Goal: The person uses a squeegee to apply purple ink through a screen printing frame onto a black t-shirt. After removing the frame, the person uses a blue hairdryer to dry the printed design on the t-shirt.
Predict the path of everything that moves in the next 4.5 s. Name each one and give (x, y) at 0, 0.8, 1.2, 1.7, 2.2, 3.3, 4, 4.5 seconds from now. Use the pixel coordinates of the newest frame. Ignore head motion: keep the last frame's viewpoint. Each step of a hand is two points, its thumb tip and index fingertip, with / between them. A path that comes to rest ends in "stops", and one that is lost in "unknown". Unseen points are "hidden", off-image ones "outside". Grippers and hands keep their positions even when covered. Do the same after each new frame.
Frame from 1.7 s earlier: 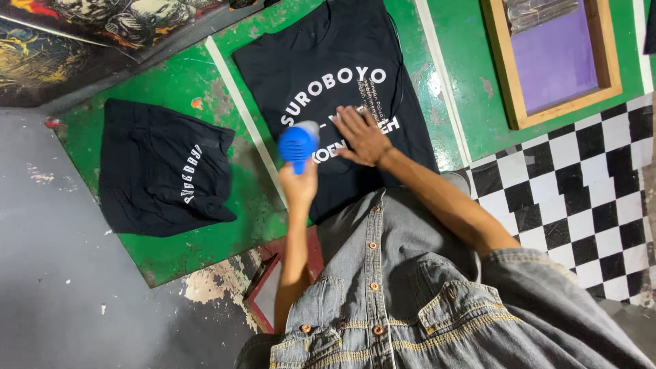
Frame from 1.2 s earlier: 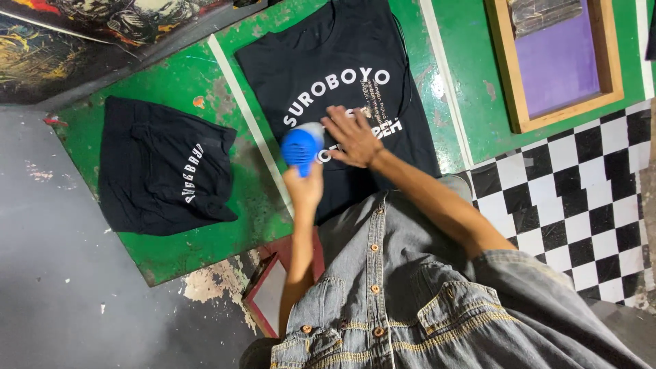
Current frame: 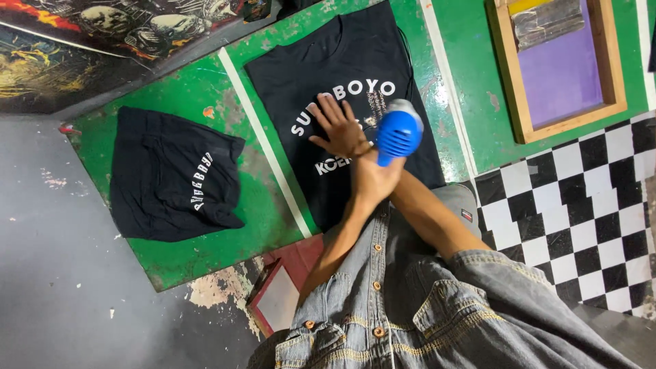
blue hair dryer: (398, 133) (282, 130) (366, 132) (273, 154) (342, 150) (271, 169) (421, 151) (223, 182)
left hand: (386, 149)/(382, 161) (303, 146)/(302, 147) (347, 147)/(344, 161) (290, 163)/(292, 173) (346, 165)/(344, 178) (288, 177)/(288, 190) (414, 170)/(404, 179) (245, 180)/(247, 191)
right hand: (309, 138)/(311, 103) (345, 131)/(357, 96) (362, 152)/(338, 132) (358, 160)/(358, 121) (345, 181)/(334, 161) (387, 171)/(383, 134) (320, 171)/(310, 138) (374, 130)/(384, 94)

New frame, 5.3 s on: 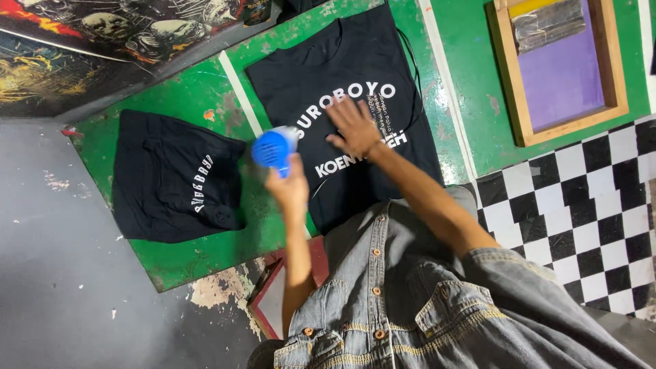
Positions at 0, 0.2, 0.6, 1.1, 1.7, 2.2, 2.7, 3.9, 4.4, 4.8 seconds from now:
blue hair dryer: (274, 151) (218, 176) (341, 134) (269, 140) (328, 141) (250, 161) (379, 145) (392, 159) (267, 169) (390, 158)
left hand: (294, 158)/(294, 162) (242, 175)/(247, 185) (356, 149)/(354, 158) (289, 150)/(289, 161) (342, 154)/(341, 167) (276, 167)/(275, 172) (354, 158)/(350, 169) (395, 176)/(384, 186) (288, 178)/(288, 189) (391, 175)/(381, 186)
right hand: (324, 139)/(326, 105) (362, 118)/(372, 87) (326, 135)/(325, 102) (347, 129)/(350, 99) (334, 154)/(332, 123) (367, 153)/(372, 120) (383, 158)/(380, 160) (347, 188)/(343, 156) (334, 191)/(322, 160) (388, 167)/(389, 124)

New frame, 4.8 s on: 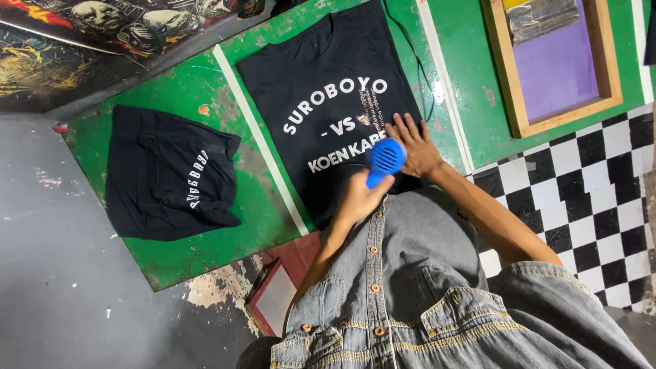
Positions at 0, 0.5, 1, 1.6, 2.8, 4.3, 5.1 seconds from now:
blue hair dryer: (385, 160) (261, 170) (325, 158) (232, 176) (208, 176) (383, 130) (378, 128)
left hand: (387, 177)/(377, 188) (283, 174)/(283, 183) (339, 170)/(335, 180) (255, 176)/(258, 184) (236, 175)/(234, 180) (366, 147)/(363, 149) (354, 141)/(352, 152)
right hand: (384, 168)/(384, 126) (336, 171)/(330, 135) (349, 135)/(354, 100) (291, 168)/(283, 135) (379, 107)/(396, 75) (316, 142)/(306, 123) (308, 164)/(303, 134)

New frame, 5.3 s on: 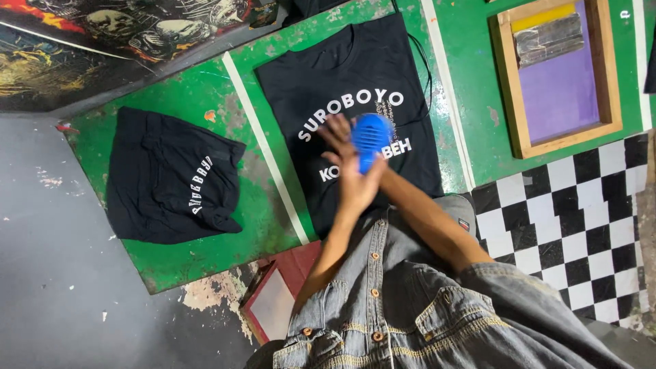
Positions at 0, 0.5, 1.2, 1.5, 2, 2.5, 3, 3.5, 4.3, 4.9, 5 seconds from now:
blue hair dryer: (370, 137) (259, 145) (266, 139) (272, 140) (360, 138) (286, 152) (328, 151) (338, 153) (259, 197) (389, 150) (344, 155)
left hand: (384, 153)/(376, 168) (286, 152)/(286, 158) (288, 150)/(289, 159) (295, 153)/(294, 159) (368, 159)/(363, 152) (305, 167)/(304, 165) (339, 169)/(336, 168) (353, 171)/(350, 172) (284, 198)/(283, 202) (393, 175)/(391, 178) (358, 176)/(355, 175)
right hand: (322, 157)/(319, 126) (359, 124)/(366, 95) (372, 131)/(373, 104) (370, 145)/(371, 116) (351, 169)/(350, 135) (358, 175)/(358, 140) (346, 189)/(349, 166) (380, 179)/(386, 141) (404, 181)/(403, 142) (360, 180)/(359, 140) (374, 174)/(377, 134)

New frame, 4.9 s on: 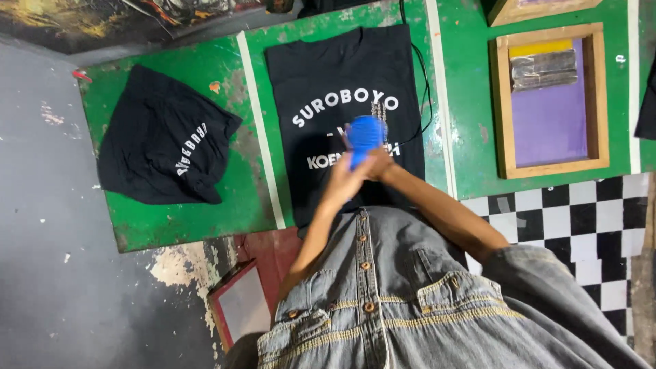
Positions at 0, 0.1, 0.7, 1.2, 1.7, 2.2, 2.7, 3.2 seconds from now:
blue hair dryer: (365, 137) (326, 142) (401, 152) (282, 140) (312, 141) (311, 136) (285, 132) (359, 113)
left hand: (366, 161)/(365, 166) (336, 162)/(335, 163) (399, 171)/(392, 174) (298, 152)/(295, 155) (326, 158)/(325, 157) (325, 152)/(325, 153) (301, 143)/(300, 147) (366, 133)/(361, 133)
right hand: (342, 175)/(346, 137) (356, 171)/(362, 134) (318, 185)/(310, 152) (366, 163)/(370, 129) (341, 136)/(352, 104) (353, 133)/(362, 102) (352, 131)/(367, 100) (327, 142)/(326, 113)

